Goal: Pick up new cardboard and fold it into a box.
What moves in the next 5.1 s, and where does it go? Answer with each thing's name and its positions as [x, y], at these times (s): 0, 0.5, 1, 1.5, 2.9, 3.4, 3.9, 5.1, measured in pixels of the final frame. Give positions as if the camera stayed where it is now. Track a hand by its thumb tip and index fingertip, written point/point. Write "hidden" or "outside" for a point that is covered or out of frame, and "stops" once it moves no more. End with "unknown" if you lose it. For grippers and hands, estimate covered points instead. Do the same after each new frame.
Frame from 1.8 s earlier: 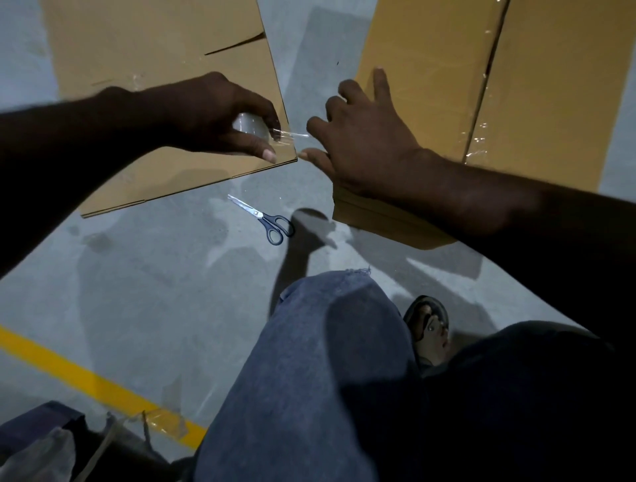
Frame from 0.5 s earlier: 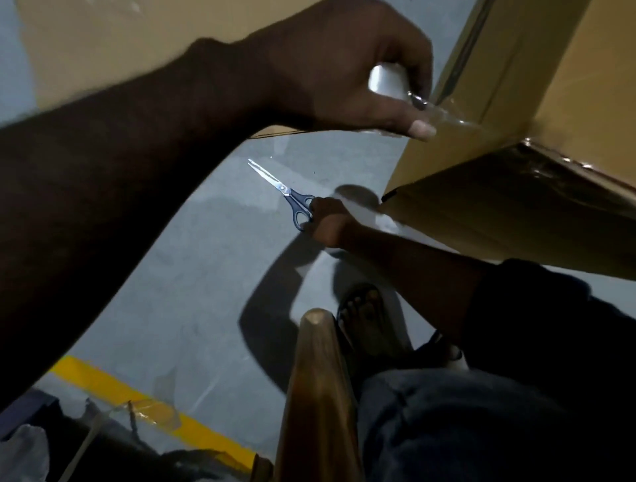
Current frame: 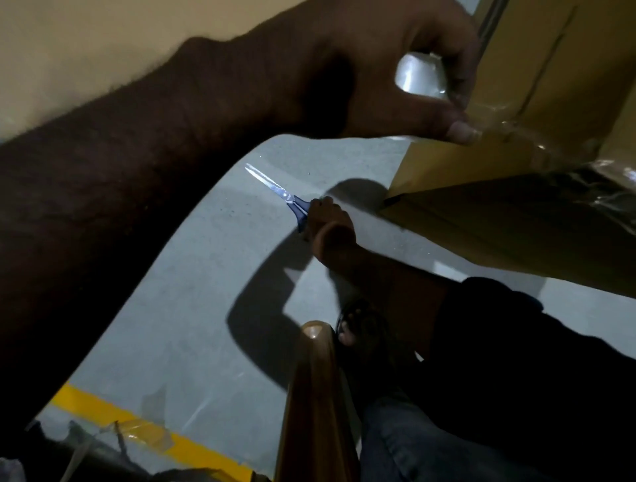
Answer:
roll of clear tape: [387, 92] [374, 99] [339, 116] [338, 133] [183, 213] [215, 216] [220, 221] [220, 221]
blue-handled scissors: [305, 206] [336, 216] [438, 247] [424, 239] [307, 195] [293, 196] [290, 204] [326, 215]
brown Crompton cardboard box: [537, 149] [537, 149] [537, 149] [537, 149] [537, 149] [537, 149] [537, 149] outside

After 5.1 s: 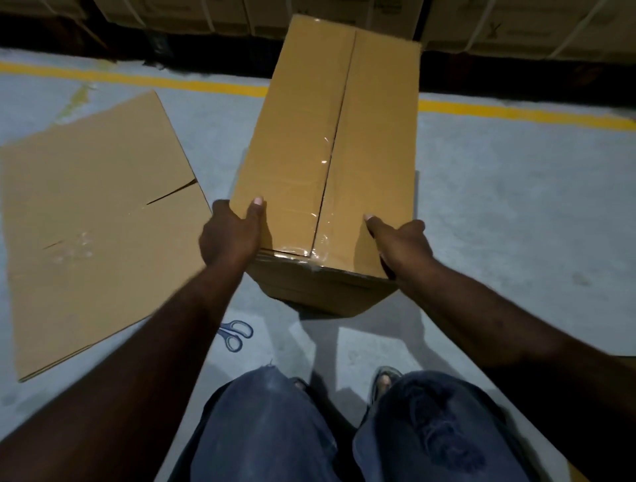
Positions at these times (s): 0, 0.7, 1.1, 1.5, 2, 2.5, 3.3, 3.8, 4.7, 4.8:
brown Crompton cardboard box: [333, 169] [349, 203] [344, 208] [338, 203] [345, 209] [346, 221] [359, 218] [351, 221] [358, 217] [358, 218]
left hand: [256, 194]/[230, 204] [300, 284]/[296, 252] [283, 265]/[256, 241] [268, 210]/[247, 221] [252, 268]/[244, 251] [208, 247]/[198, 216] [208, 268]/[219, 210] unknown
right hand: [370, 211]/[402, 224] [374, 260]/[368, 263] [483, 202]/[504, 201] [457, 177]/[483, 193] [466, 267]/[475, 269] [501, 262]/[527, 229] [482, 175]/[492, 139] [428, 168]/[457, 129] [411, 172]/[431, 119] [414, 174]/[435, 122]

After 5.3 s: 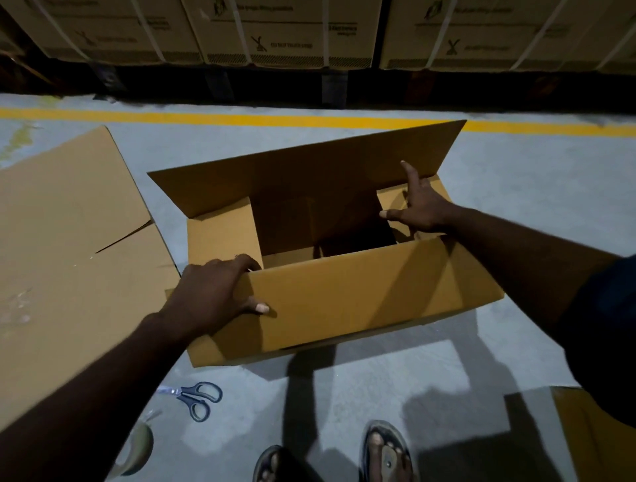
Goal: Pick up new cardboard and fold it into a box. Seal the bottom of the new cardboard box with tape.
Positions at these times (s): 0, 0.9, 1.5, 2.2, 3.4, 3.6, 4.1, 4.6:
brown Crompton cardboard box: [328, 258] [323, 258] [327, 272] [325, 267] [611, 294] outside outside [597, 293]
left hand: [272, 306]/[257, 263] [270, 300]/[253, 264] [268, 298]/[251, 266] [254, 289]/[200, 259] [570, 323]/[531, 262] [603, 337]/[569, 273] [554, 310]/[551, 255] [257, 300]/[239, 257]
right hand: [382, 214]/[403, 161] [349, 192]/[350, 144] [333, 250]/[339, 214] [443, 236]/[463, 220] outside outside [623, 268]/outside [421, 232]/[445, 219]

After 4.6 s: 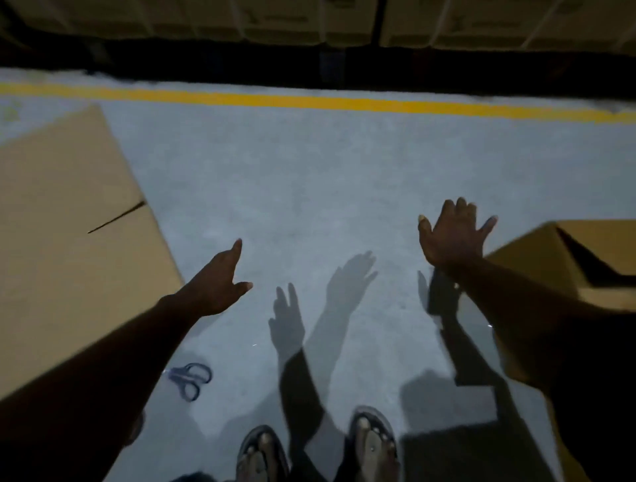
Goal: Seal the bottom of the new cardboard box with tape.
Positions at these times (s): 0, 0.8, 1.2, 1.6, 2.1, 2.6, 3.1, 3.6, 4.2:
large plain tan cardboard box: [75, 238] [75, 238] [80, 279] [72, 277] [53, 275] [67, 251] [151, 161] [246, 127] [274, 129]
left hand: [242, 284]/[225, 241] [122, 344]/[96, 324] [154, 340]/[116, 321] [152, 325]/[120, 309] [109, 331]/[86, 309] [102, 294]/[75, 258] [141, 245]/[95, 188] [143, 311]/[73, 213] [80, 275]/outside
right hand: [413, 219]/[439, 206] [138, 316]/[165, 291] [159, 301]/[184, 281] [154, 292]/[164, 291] [132, 279]/[131, 292] [125, 244]/[126, 240] [158, 167]/[167, 164] [215, 232]/[229, 220] [144, 440]/[179, 437]

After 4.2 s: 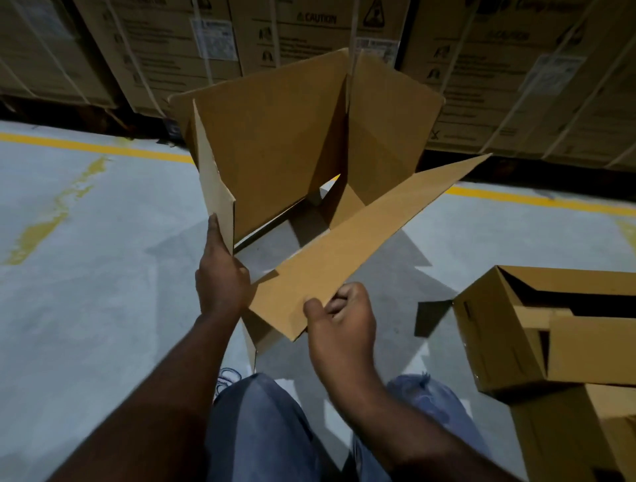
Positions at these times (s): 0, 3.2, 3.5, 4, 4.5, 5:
large plain tan cardboard box: [308, 194] [308, 226] [305, 228] [308, 239] [319, 242] [319, 247]
left hand: [237, 260]/[210, 213] [183, 231]/[188, 231] [214, 249]/[186, 240] [202, 251]/[179, 233] [208, 254]/[184, 234] [207, 254]/[183, 235]
right hand: [308, 303]/[324, 299] [378, 205]/[390, 188] [380, 215]/[401, 195] [395, 236]/[437, 240] [401, 189]/[437, 127] [359, 150]/[379, 114]

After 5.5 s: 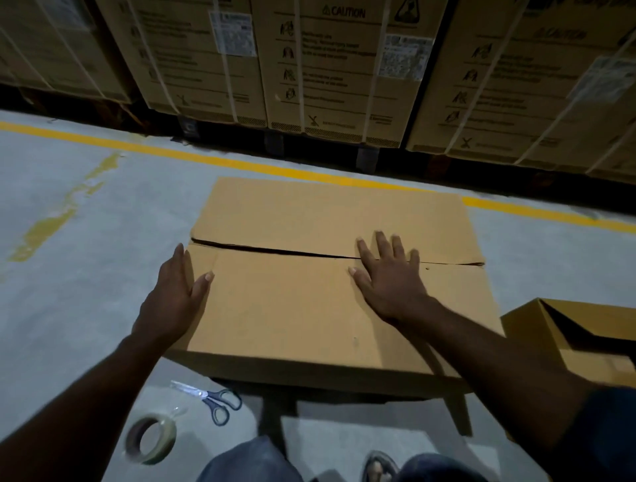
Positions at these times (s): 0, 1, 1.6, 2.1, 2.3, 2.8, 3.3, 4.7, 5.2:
roll of clear tape: [150, 438] [150, 438] [143, 433] [123, 284] [191, 231] [421, 249] [439, 248] [436, 257] hidden
left hand: [208, 272]/[178, 247] [170, 433]/[157, 433] [158, 411]/[157, 416] [150, 265]/[148, 265] [244, 228]/[239, 226] [454, 258]/[446, 250] [483, 258]/[471, 258] [460, 265]/[447, 251] unknown
right hand: [355, 267]/[363, 236] [228, 269]/[246, 239] [234, 265]/[251, 235] [257, 263]/[265, 235] [336, 260]/[341, 235] [480, 256]/[461, 253] [483, 260]/[485, 270] [464, 263]/[465, 271] unknown

